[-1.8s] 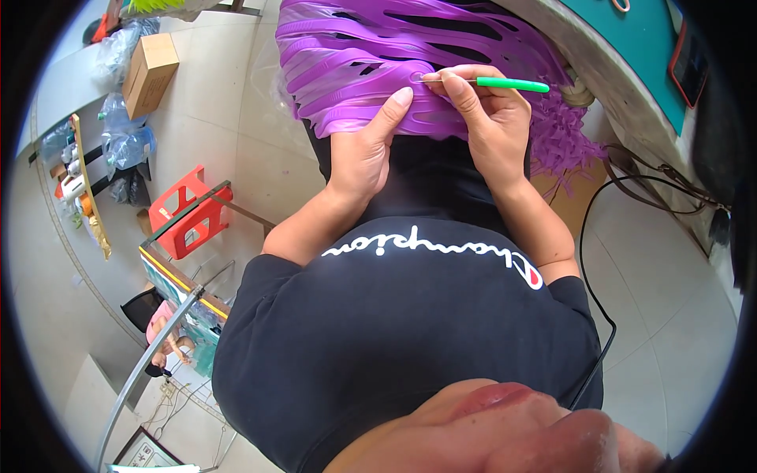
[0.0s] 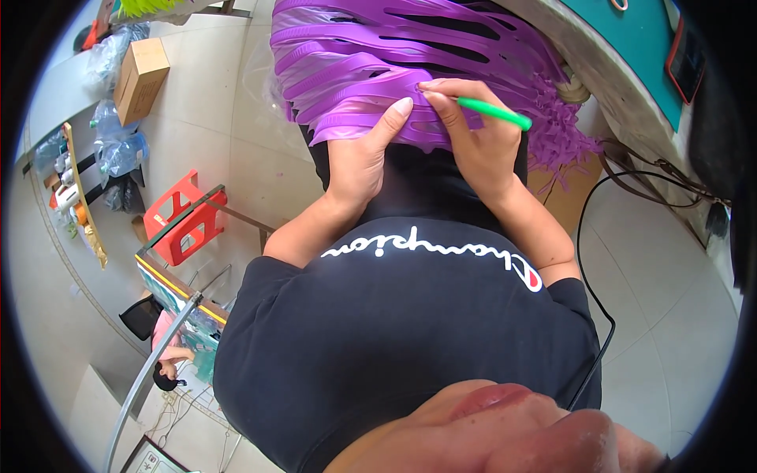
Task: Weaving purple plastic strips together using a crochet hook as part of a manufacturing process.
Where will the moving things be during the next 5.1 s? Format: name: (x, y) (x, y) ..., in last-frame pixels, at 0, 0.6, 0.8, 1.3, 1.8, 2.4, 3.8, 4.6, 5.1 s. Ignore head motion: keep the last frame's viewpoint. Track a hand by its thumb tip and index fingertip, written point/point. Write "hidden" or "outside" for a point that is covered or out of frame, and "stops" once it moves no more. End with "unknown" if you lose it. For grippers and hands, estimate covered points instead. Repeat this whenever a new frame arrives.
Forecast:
green-handled hook tool: (483, 108) (583, 134) (600, 133) (697, 219) (550, 121) (559, 94) (548, 160) (549, 162) (551, 150)
sheet of joined purple plastic strips: (408, 73) (414, 75) (413, 73) (409, 71) (422, 69) (420, 66) (425, 84) (411, 90) (428, 65)
left hand: (404, 103)/(395, 76) (407, 98)/(400, 72) (395, 90)/(392, 66) (366, 86)/(381, 75) (402, 129)/(412, 82) (407, 139)/(416, 91) (486, 132)/(484, 135) (466, 149)/(471, 140) (485, 116)/(482, 115)
right hand: (441, 91)/(439, 85) (543, 100)/(547, 95) (571, 96)/(575, 93) (690, 174)/(684, 167) (519, 101)/(514, 96) (538, 63)/(552, 69) (506, 135)/(532, 143) (511, 137)/(535, 150) (529, 130)/(539, 129)

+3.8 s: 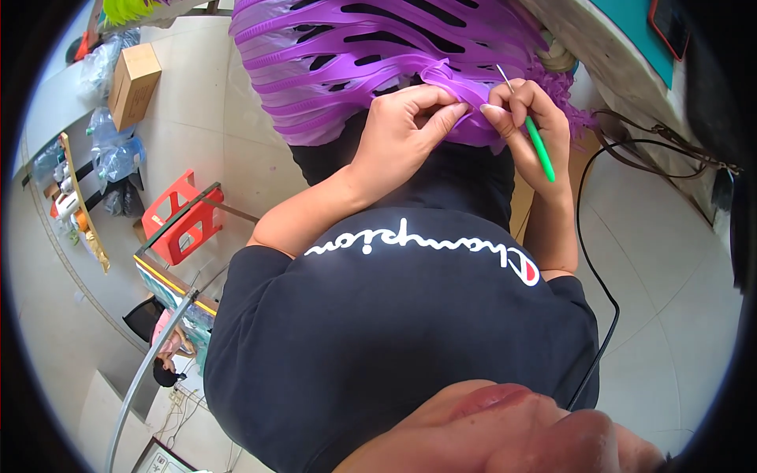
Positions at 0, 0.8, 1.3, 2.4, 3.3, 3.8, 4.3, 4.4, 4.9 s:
green-handled hook tool: (533, 136) (535, 138) (536, 125) outside (571, 129) (574, 121) (573, 120) (575, 118) (538, 102)
sheet of joined purple plastic strips: (396, 65) (387, 69) (396, 48) (401, 62) (376, 59) stops
pink-handled scissors: hidden hidden hidden outside (518, 121) (522, 117) (521, 120) (523, 117) (495, 78)
left hand: (463, 109)/(463, 113) (442, 128)/(450, 120) (463, 94)/(461, 94) (447, 85)/(444, 60) (464, 91)/(453, 34) (460, 95)/(454, 41) (462, 107)/(460, 49) (463, 110)/(462, 52) (460, 111)/(463, 62)
right hand: (486, 112)/(515, 119) (492, 114)/(519, 126) (510, 104)/(522, 104) outside (539, 154)/(523, 132) (544, 149)/(526, 126) (550, 148)/(525, 128) (549, 148)/(526, 127) (502, 101)/(497, 69)

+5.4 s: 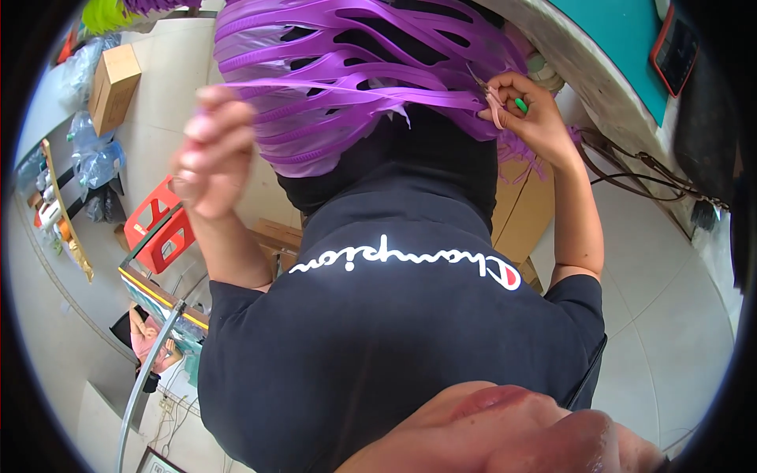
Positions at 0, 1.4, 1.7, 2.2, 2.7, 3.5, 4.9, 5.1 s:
green-handled hook tool: (520, 105) outside (494, 98) (538, 118) (480, 148) (457, 182) (468, 183) (466, 184)
sheet of joined purple plastic strips: (361, 80) (360, 80) (365, 81) (370, 99) (372, 101) (366, 96) (354, 103) (355, 102)
pink-handled scissors: (491, 99) hidden outside hidden hidden hidden hidden hidden
left hand: (188, 147)/(204, 104) (400, 140)/(411, 140) (356, 139)/(349, 113) (318, 161)/(326, 140) (379, 153)/(393, 134) (380, 150)/(388, 136) (378, 137)/(388, 129) (379, 135)/(390, 127)
right hand: (496, 110)/(486, 88) outside (480, 104)/(486, 84) (577, 83)/(506, 95) (450, 147)/(438, 141) (419, 147)/(426, 143) (423, 164)/(427, 151) (418, 164)/(424, 153)

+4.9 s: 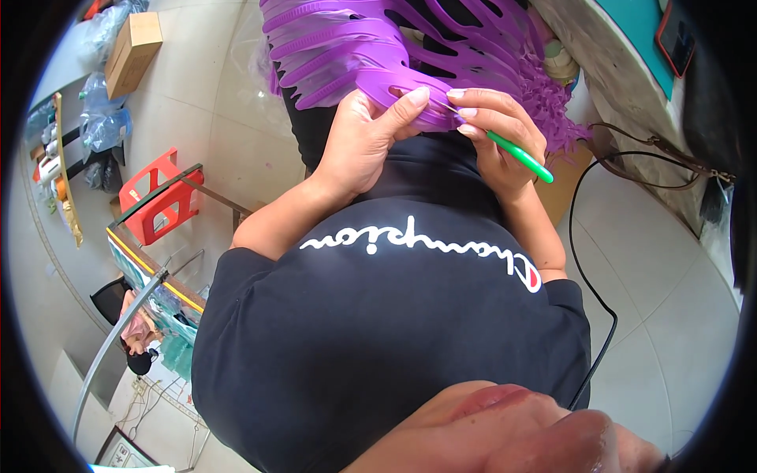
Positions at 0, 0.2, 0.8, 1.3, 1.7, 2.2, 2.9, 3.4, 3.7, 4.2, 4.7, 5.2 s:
green-handled hook tool: (506, 145) (505, 147) (543, 101) (519, 85) (503, 88) (499, 96) (487, 138) (648, 187) (652, 192) (522, 115) (625, 248) (504, 142)
sheet of joined purple plastic strips: (396, 65) (397, 64) (400, 64) (396, 67) (396, 64) (394, 65) (399, 57) (395, 51) (396, 57) (399, 44) (396, 108) (379, 106)
left hand: (421, 89)/(430, 87) (422, 87)/(432, 85) (416, 88)/(423, 83) (405, 107)/(397, 101) (416, 103)/(416, 93) (404, 96)/(411, 91) (405, 88)/(429, 76) (335, 61)/(365, 42) (360, 83)/(382, 65) (267, 94)/(279, 96) (172, 111)/(185, 87) (268, 104)/(288, 97)
right hand: (463, 122)/(469, 108) (458, 122)/(467, 108) (488, 85)/(483, 84) (455, 86)/(486, 85) (447, 76)/(476, 84) (432, 86)/(470, 86) (432, 104)/(475, 111) (652, 142)/(650, 131) (660, 158)/(660, 176) (509, 94)/(523, 109) (610, 204)/(627, 225) (454, 113)/(457, 95)

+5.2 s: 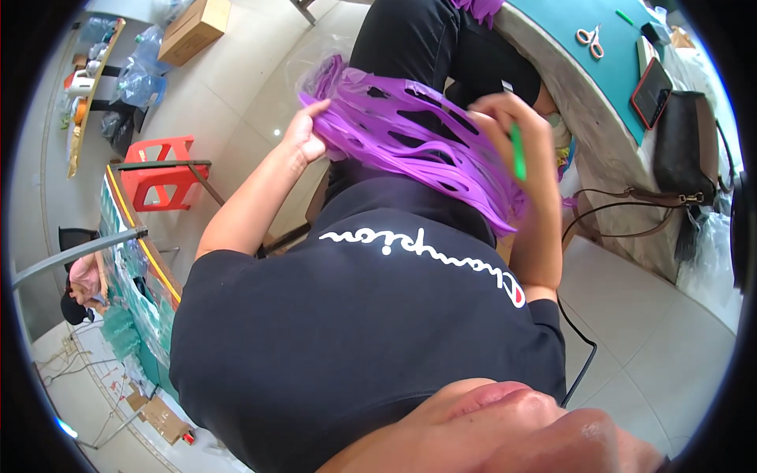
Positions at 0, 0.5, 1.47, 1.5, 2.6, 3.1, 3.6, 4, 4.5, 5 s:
green-handled hook tool: (517, 148) (561, 83) (564, 85) (564, 85) (561, 91) (551, 97) (590, 93) (600, 105) (589, 90) (578, 77)
sheet of joined purple plastic strips: (408, 140) (461, 85) (493, 73) (493, 73) (506, 64) (502, 67) (504, 67) (503, 67) (500, 63) (497, 60)
single purple ribbed strap: hidden hidden hidden hidden (522, 36) (519, 37) (510, 34) (539, 71) (642, 197) (560, 19)
left hand: (328, 94)/(343, 99) (416, 12)/(456, 13) (500, 52)/(501, 44) (500, 53)/(501, 45) (515, 41)/(517, 43) (513, 42)/(515, 43) (506, 38)/(506, 38) (495, 55)/(490, 42) (459, 29)/(460, 34) (493, 49)/(495, 50)
right hand: (485, 120)/(489, 108) (520, 50)/(548, 66) (533, 67)/(531, 64) (532, 68)/(531, 64) (532, 65)/(539, 55) (526, 68)/(532, 59) (557, 69)/(551, 67) (558, 87)/(584, 97) (709, 238)/(704, 244) (555, 58)/(532, 52)

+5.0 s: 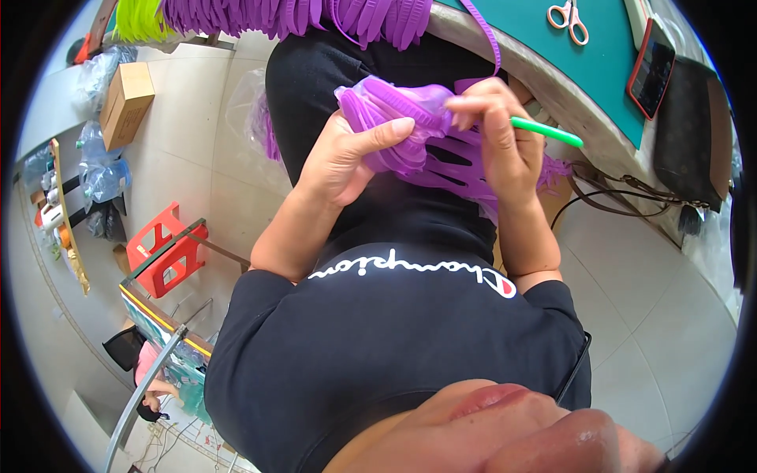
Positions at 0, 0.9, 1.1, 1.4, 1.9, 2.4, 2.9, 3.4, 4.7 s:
green-handled hook tool: (535, 128) (516, 149) (635, 100) (578, 114) (494, 182) (536, 142) (550, 145) (588, 163) (532, 135)
sheet of joined purple plastic strips: (414, 136) (417, 133) (447, 175) (424, 133) (416, 136) (420, 134) (424, 138) (426, 142) (400, 127)
single purple ribbed strap: hidden hidden hidden (436, 111) (424, 84) (428, 95) (453, 118) (501, 139) (491, 31)
left hand: (405, 118)/(411, 96) (426, 129)/(422, 106) (431, 209)/(437, 192) (418, 105)/(422, 105) (421, 92)/(425, 97) (416, 93)/(421, 99) (437, 127)/(417, 68) (420, 113)/(405, 77) (398, 96)/(397, 65)
right hand: (496, 112)/(461, 97) (474, 99)/(470, 96) (596, 49)/(583, 41) (526, 77)/(510, 73) (446, 133)/(454, 125) (475, 122)/(473, 123) (493, 144)/(531, 142) (554, 162)/(576, 154) (486, 102)/(458, 91)

